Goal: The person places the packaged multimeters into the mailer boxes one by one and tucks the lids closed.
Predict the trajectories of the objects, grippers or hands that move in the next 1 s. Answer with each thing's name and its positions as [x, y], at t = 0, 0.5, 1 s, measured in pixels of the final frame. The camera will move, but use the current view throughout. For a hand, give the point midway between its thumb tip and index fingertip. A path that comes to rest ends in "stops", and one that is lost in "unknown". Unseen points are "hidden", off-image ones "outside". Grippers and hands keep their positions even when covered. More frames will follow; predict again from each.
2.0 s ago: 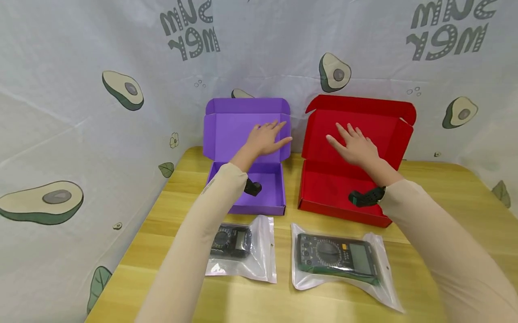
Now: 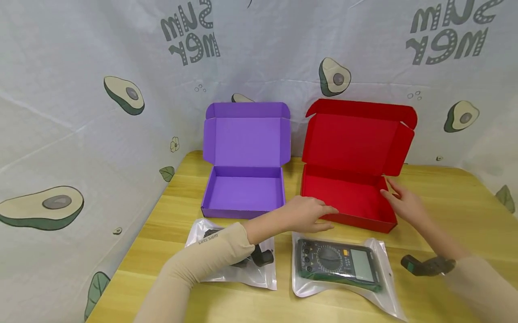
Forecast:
left hand: [345, 223] [350, 256] [349, 266]
right hand: [397, 185] [402, 194] [403, 198]

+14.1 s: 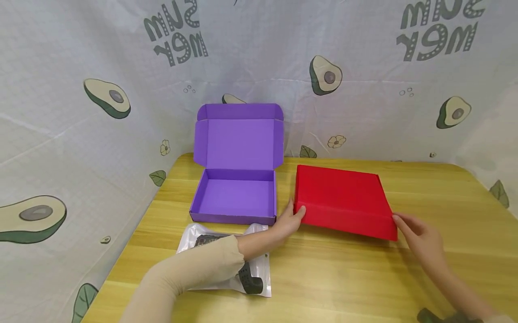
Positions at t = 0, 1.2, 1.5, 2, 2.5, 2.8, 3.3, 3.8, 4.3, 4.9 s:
left hand: [308, 202] [311, 210] [312, 211] [311, 214] [308, 210] [304, 207] [304, 191] [308, 192] stops
right hand: [407, 219] [407, 223] [407, 223] [408, 223] [405, 224] [404, 225] [390, 213] [389, 217] [389, 221] [387, 223]

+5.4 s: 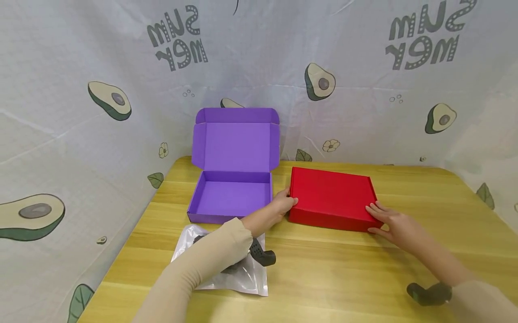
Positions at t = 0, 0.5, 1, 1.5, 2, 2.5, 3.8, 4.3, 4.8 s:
left hand: [306, 195] [308, 195] [307, 195] [307, 193] [311, 208] [304, 211] [309, 203] [312, 204] [298, 197]
right hand: [381, 224] [382, 224] [379, 221] [388, 203] [388, 205] [387, 204] [388, 203] [387, 201] [372, 194]

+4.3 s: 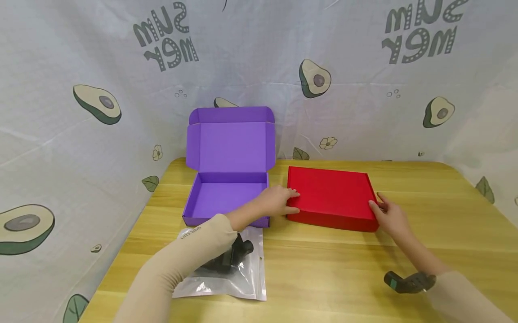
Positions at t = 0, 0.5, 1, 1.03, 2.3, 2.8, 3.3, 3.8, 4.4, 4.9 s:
small black multimeter in plastic bag: [218, 262] [218, 262] [218, 262] [218, 262] [218, 262] [214, 257] [212, 258] [210, 231] [220, 206] [228, 193]
left hand: [309, 204] [295, 197] [263, 202] [261, 202] [240, 243] [234, 256] [230, 256] [226, 231] [237, 205] [243, 190]
right hand: [386, 199] [370, 192] [303, 193] [300, 193] [277, 200] [278, 203] stops

